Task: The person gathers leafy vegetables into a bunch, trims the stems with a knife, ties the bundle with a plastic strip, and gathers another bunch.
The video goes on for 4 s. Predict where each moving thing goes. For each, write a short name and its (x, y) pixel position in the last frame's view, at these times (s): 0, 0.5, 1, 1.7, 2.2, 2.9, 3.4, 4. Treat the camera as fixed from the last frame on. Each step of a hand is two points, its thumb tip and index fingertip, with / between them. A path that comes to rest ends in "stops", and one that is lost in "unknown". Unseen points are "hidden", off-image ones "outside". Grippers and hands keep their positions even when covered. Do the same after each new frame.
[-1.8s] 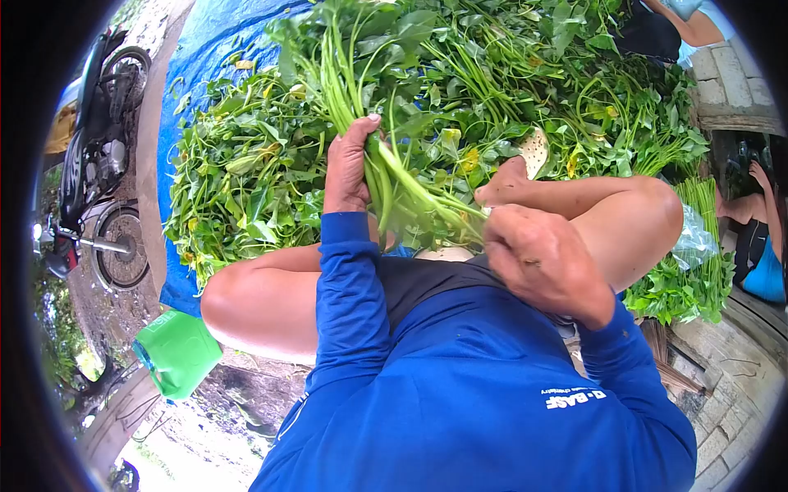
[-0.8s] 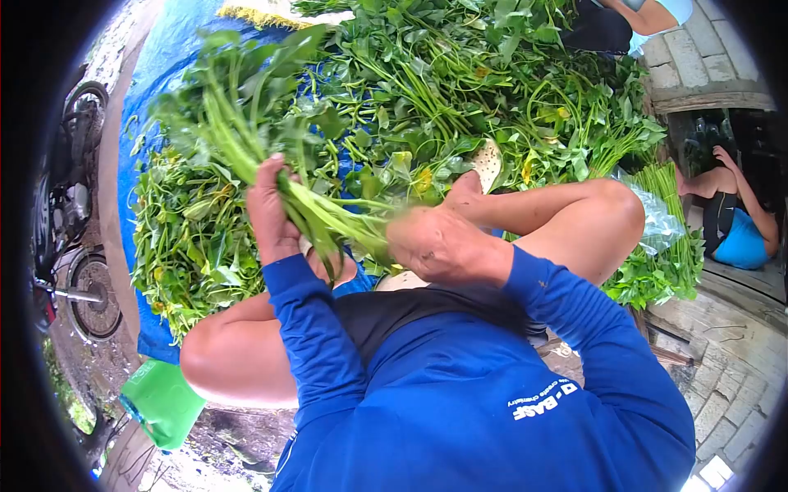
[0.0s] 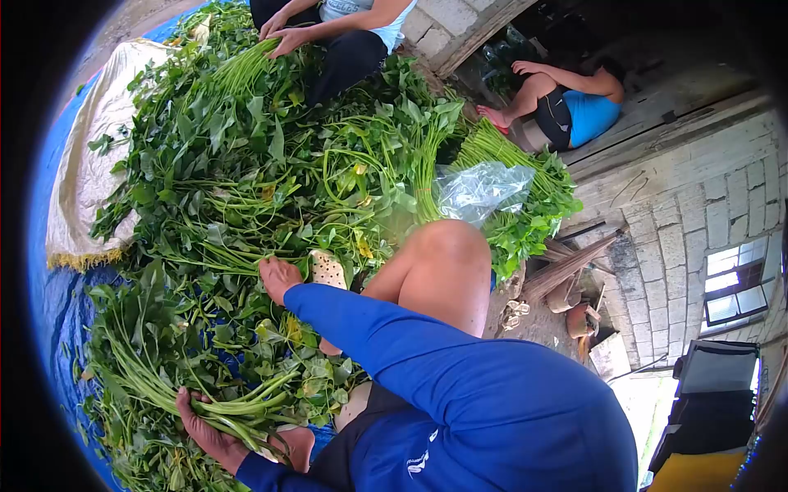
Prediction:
bunch of water spinach: (172, 396) (177, 410) (185, 429) (229, 386) (247, 380) (204, 401) (202, 384) (205, 397)
water spinach stalk: (238, 262) (233, 263) (221, 213) (205, 323) hidden hidden hidden hidden
water spinach stalk: hidden hidden hidden hidden hidden (233, 262) (217, 250) (204, 235)
left hand: (179, 389)/(184, 389) (182, 396)/(188, 399) (196, 418)/(200, 418) (246, 379)/(245, 372) (259, 375)/(264, 372) (219, 389)/(221, 388) (220, 376)/(220, 377) (229, 389)/(228, 386)
right hand: (270, 279)/(266, 265) (243, 271)/(245, 259) (249, 221)/(251, 226) (234, 334)/(227, 319) (277, 376)/(280, 379) (247, 273)/(246, 272) (223, 255)/(229, 250) (221, 267)/(216, 248)

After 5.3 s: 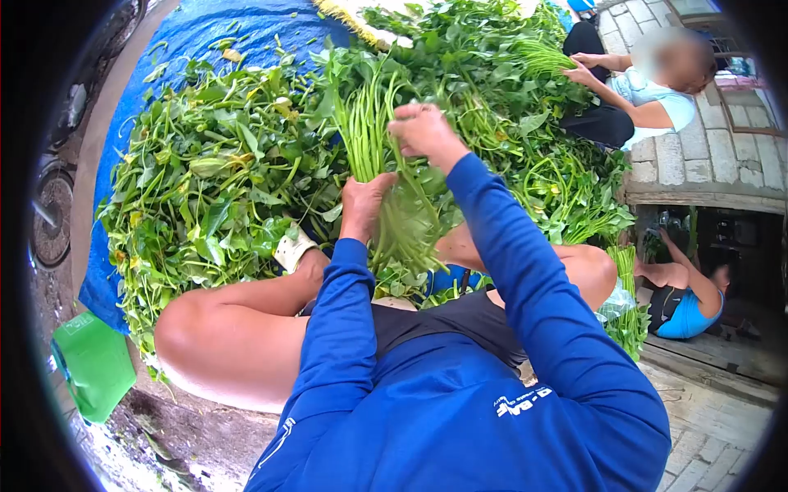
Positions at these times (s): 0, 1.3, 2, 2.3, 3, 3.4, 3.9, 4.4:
bunch of water spinach: (367, 162) (364, 189) (356, 159) (421, 165) (429, 171) (392, 168) (354, 153) (321, 143)
left hand: (393, 177)/(391, 174) (383, 203)/(378, 204) (377, 172)/(375, 177) (425, 196)/(415, 201) (404, 190)/(400, 194) (402, 170)/(411, 178) (377, 165)/(378, 175) (345, 143)/(345, 151)
right hand: (388, 126)/(394, 116) (397, 243)/(397, 243) (454, 278)/(466, 280) (485, 94)/(474, 104) (528, 172)/(522, 165) (458, 214)/(453, 216) (433, 244)/(426, 254) (443, 208)/(441, 205)

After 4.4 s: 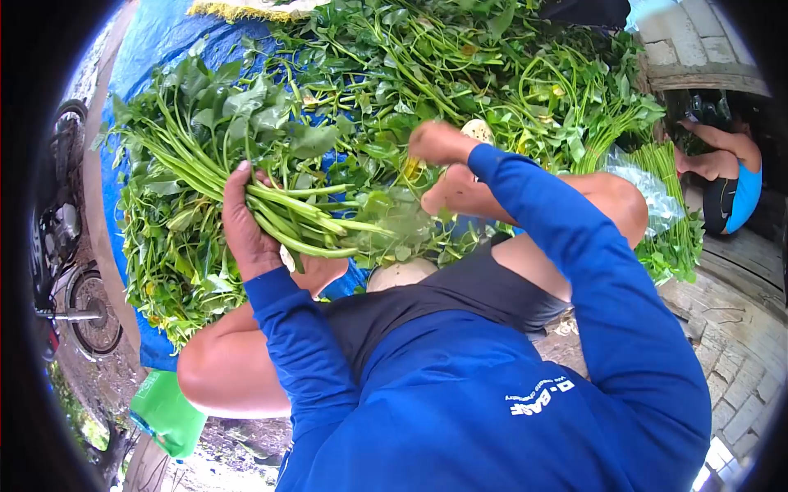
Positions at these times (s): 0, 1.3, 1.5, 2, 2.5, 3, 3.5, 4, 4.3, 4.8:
bunch of water spinach: (222, 180) (285, 157) (289, 164) (311, 172) (319, 179) (287, 159) (299, 153) (323, 166) (320, 173) (282, 155)
water spinach stalk: hidden (395, 15) (403, 22) (316, 60) hidden hidden hidden hidden hidden hidden
water spinach stalk: hidden hidden hidden hidden hidden (404, 87) (399, 37) (337, 68) hidden hidden
left hand: (243, 165)/(251, 170) (318, 153)/(321, 157) (321, 163)/(328, 168) (330, 165)/(342, 169) (346, 172)/(349, 173) (311, 153)/(313, 156) (321, 148)/(327, 154) (341, 161)/(346, 164) (335, 169)/(346, 172) (309, 152)/(314, 159)
right hand: (414, 158)/(414, 154) (455, 52)/(453, 43) (473, 33)/(465, 30) (363, 79)/(362, 71) (355, 193)/(361, 193) (429, 103)/(428, 99) (447, 45)/(441, 42) (378, 101)/(375, 88) (362, 192)/(362, 186) (418, 91)/(416, 90)

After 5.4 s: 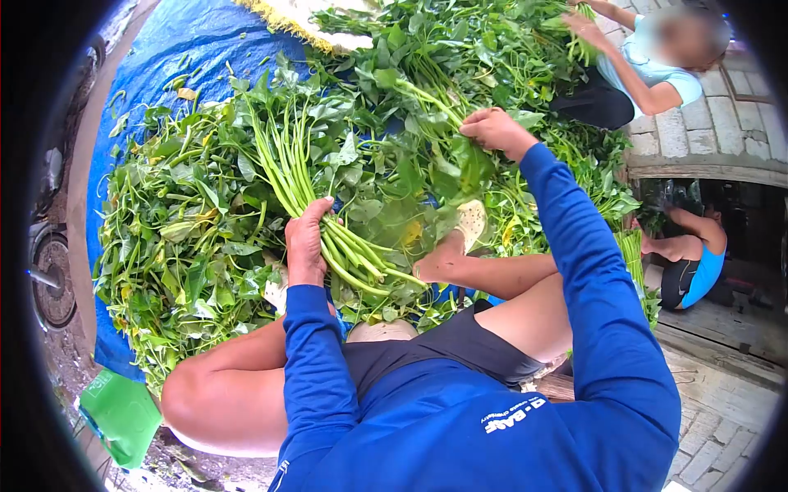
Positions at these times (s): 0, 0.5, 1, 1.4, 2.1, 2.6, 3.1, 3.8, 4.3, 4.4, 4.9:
bunch of water spinach: (299, 199) (295, 210) (303, 207) (321, 216) (320, 220) (298, 214) (268, 205) (328, 226) (333, 232) (333, 231) (314, 225)
water spinach stalk: (446, 111) (462, 124) (452, 117) (342, 201) hidden hidden hidden hidden hidden hidden hidden
left hand: (327, 198)/(328, 205) (324, 210)/(325, 213) (333, 208)/(337, 213) (343, 216)/(354, 216) (348, 221)/(350, 226) (329, 205)/(335, 208) (291, 203)/(297, 207) (324, 221)/(340, 220) (344, 232)/(363, 225) (344, 230)/(363, 228) (329, 213)/(336, 215)
right hand: (462, 131)/(463, 132) (483, 154)/(473, 130) (478, 175)/(480, 161) (380, 243)/(373, 229) (376, 284)/(379, 270) (408, 292)/(406, 282) (416, 320)/(414, 312) (405, 267)/(400, 257) (388, 282)/(381, 275) (387, 283)/(384, 277) (420, 352)/(434, 356)

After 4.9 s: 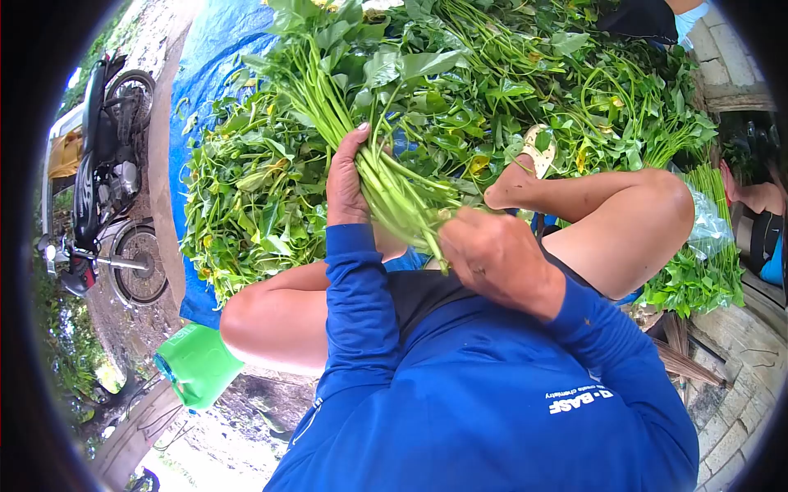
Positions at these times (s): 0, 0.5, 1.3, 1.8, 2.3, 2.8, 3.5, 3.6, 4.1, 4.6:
bunch of water spinach: (339, 129) (343, 123) (263, 153) (168, 206) (176, 197) (183, 183) (252, 106) (254, 105) (246, 118) (251, 147)
handful of leaf scraps: hidden hidden hidden (436, 171) (419, 170) (302, 120) hidden hidden hidden hidden
handful of loose leafy stalks: hidden hidden hidden hidden (454, 37) (454, 37) (463, 34) (460, 32) outside (443, 92)
left hand: (362, 126)/(372, 129) (363, 126)/(374, 131) (286, 132)/(291, 135) (186, 193)/(193, 189) (192, 187)/(200, 182) (196, 177)/(212, 175) (271, 101)/(284, 108) (274, 98)/(286, 108) (270, 103)/(280, 109) (276, 134)/(287, 138)
right hand: (449, 244)/(465, 249) (414, 158)/(418, 147) (468, 211)/(473, 203) (438, 180)/(418, 126) (420, 165)/(412, 153) (342, 90)/(356, 89) (471, 77)/(491, 46) (471, 74)/(490, 45) (484, 39)/(496, 22) (509, 88)/(515, 92)

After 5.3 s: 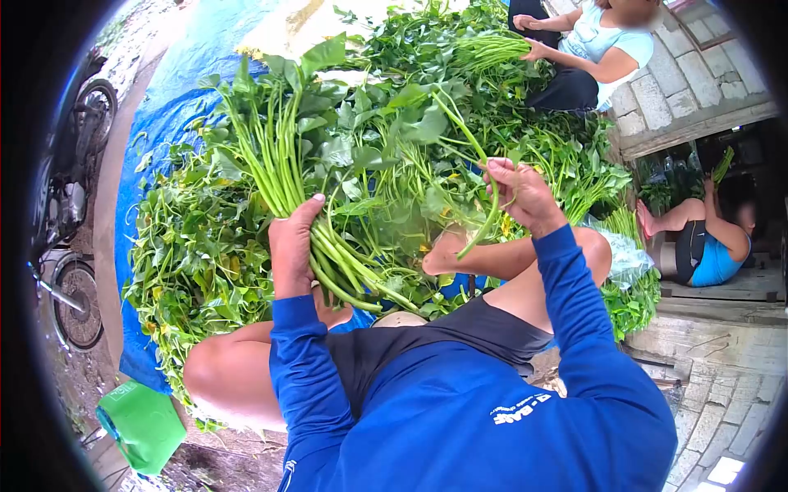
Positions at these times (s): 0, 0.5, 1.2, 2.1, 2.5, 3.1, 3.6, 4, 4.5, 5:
bunch of water spinach: (288, 199) (314, 205) (337, 204) (301, 202) (311, 203) (344, 207) (355, 236) (313, 215) (272, 212) (271, 209)
water spinach stalk: (478, 150) (454, 115) (364, 216) hidden hidden hidden hidden hidden hidden hidden
water spinach stalk: hidden hidden hidden (434, 155) (451, 132) (369, 194) hidden hidden hidden hidden
left hand: (317, 197)/(320, 206) (348, 202)/(346, 205) (364, 207)/(360, 205) (328, 200)/(328, 202) (340, 205)/(339, 207) (367, 221)/(361, 230) (377, 234)/(374, 237) (337, 215)/(335, 219) (293, 200)/(292, 205) (295, 199)/(292, 202)
right hand: (493, 165)/(482, 164) (479, 146)/(480, 140) (389, 244)/(384, 229) (449, 175)/(450, 173) (471, 157)/(467, 153) (385, 215)/(388, 214) (378, 255)/(375, 259) (427, 193)/(426, 195) (424, 184)/(439, 160) (365, 181)/(372, 178)

